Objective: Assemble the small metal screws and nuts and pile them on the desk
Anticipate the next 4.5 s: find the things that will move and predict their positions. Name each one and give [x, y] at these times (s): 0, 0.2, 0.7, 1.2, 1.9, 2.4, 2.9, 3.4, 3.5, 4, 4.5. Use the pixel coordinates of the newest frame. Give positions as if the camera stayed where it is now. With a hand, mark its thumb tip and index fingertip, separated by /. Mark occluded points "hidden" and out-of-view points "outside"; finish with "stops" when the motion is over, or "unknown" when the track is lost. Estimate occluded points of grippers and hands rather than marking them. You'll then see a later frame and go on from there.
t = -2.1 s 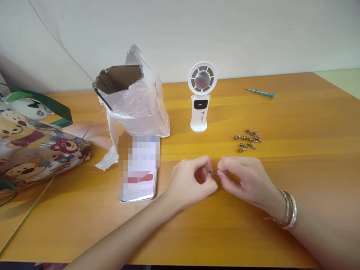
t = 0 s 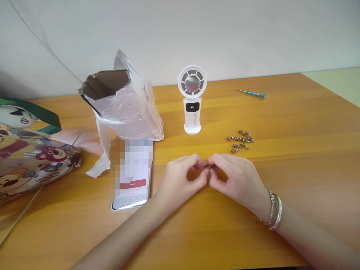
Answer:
left hand: [206, 171]/[208, 173] [209, 168]/[207, 173] [206, 168]/[202, 171] [205, 166]/[204, 166] [199, 173]/[205, 166] [198, 175]/[205, 167] [200, 175]/[207, 169] [202, 174]/[205, 172] [202, 175]/[204, 173] [202, 169]/[205, 172] [208, 172]/[210, 174]
right hand: [215, 169]/[214, 173] [215, 169]/[212, 175] [208, 169]/[208, 175] [210, 169]/[205, 169] [209, 173]/[205, 174] [206, 176]/[206, 174] [208, 174]/[209, 176] [210, 173]/[209, 171] [209, 173]/[209, 172] [211, 172]/[208, 169] [215, 167]/[211, 169]

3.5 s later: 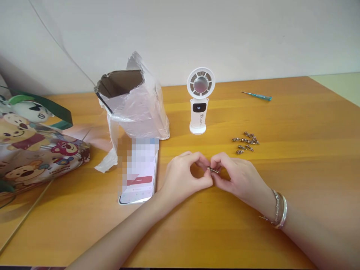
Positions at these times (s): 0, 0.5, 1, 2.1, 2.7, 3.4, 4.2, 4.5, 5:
left hand: [208, 173]/[209, 172] [208, 167]/[211, 171] [213, 170]/[215, 173] [210, 170]/[210, 175] [210, 169]/[211, 173] [207, 169]/[208, 173] [211, 180]/[209, 179] [211, 181]/[208, 181] [209, 175]/[208, 177]
right hand: [214, 172]/[215, 171] [217, 171]/[214, 168] [221, 166]/[217, 168] [216, 169]/[213, 169] [217, 166]/[214, 166] [216, 168]/[210, 166] [217, 176]/[216, 176] [216, 177]/[215, 178] [215, 175]/[213, 172]

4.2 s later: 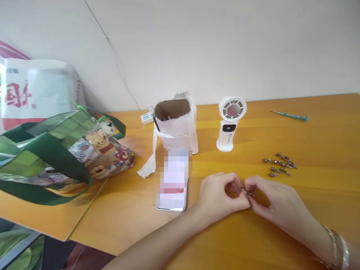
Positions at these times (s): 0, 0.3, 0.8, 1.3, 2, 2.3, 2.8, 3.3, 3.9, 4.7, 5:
small metal screw-and-nut fitting: [247, 192] [247, 195] [245, 190] [248, 189] [246, 186] [247, 182] [251, 189] [253, 186] [256, 187] [249, 183] [250, 178]
left hand: [244, 197]/[242, 196] [244, 198]/[241, 198] [241, 191]/[240, 193] [241, 190]/[240, 194] [241, 192]/[236, 196] [238, 188]/[236, 190] [237, 191]/[234, 195] [239, 188]/[241, 194] [244, 188]/[244, 195] [241, 187]/[240, 192] [240, 182]/[241, 184]
right hand: [250, 194]/[248, 194] [249, 195]/[247, 196] [247, 192]/[245, 190] [250, 192]/[247, 190] [245, 188]/[244, 191] [248, 187]/[244, 187] [249, 190]/[247, 193] [249, 189]/[248, 191] [253, 189]/[248, 189] [252, 185]/[249, 186] [253, 182]/[251, 179]

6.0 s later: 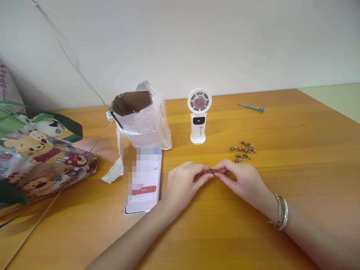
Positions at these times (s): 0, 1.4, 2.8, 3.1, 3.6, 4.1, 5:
small metal screw-and-nut fitting: [212, 172] [253, 142] [251, 146] stops
left hand: [210, 175]/[208, 174] [209, 178]/[214, 180] [132, 116]/[136, 120] [132, 115]/[134, 120] [156, 120]/[158, 124] [213, 170]/[209, 175] [212, 184]/[215, 183]
right hand: [217, 173]/[214, 172] [252, 143]/[252, 143] unknown

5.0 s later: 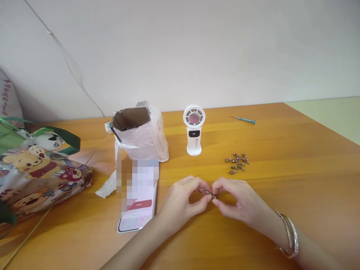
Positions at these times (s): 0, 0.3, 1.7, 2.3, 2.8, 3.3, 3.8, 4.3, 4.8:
left hand: [209, 197]/[211, 197] [210, 193]/[210, 193] [211, 194]/[208, 200] [206, 196]/[202, 198] [206, 193]/[204, 197] [207, 197]/[207, 200] [205, 202]/[202, 204] [208, 199]/[206, 203] [209, 192]/[212, 197]
right hand: [217, 201]/[216, 200] [216, 194]/[217, 195] [217, 189]/[212, 193] [212, 191]/[209, 195] [214, 191]/[208, 193] [215, 197]/[210, 197] [217, 201]/[213, 207] [216, 200]/[212, 202] [216, 193]/[213, 190]

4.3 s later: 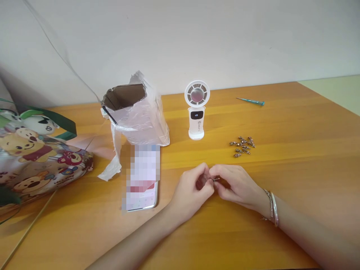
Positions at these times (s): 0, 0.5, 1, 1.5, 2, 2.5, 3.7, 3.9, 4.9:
small metal screw-and-nut fitting: [214, 179] [214, 172] [212, 171] [213, 172] [215, 179] [213, 178] [212, 169] [213, 168] [215, 181]
left hand: [210, 181]/[208, 185] [211, 175]/[214, 179] [210, 173]/[211, 181] [208, 173]/[212, 180] [210, 176]/[213, 186] [209, 176]/[210, 186] [209, 172]/[210, 181] [209, 170]/[210, 178] [209, 182]/[212, 188]
right hand: [218, 182]/[215, 184] [218, 175]/[215, 173] [218, 172]/[220, 179] [215, 176]/[212, 173] [217, 180]/[218, 182] [215, 179]/[215, 180] [215, 172]/[215, 175] [216, 173]/[213, 169] [221, 183]/[219, 184]

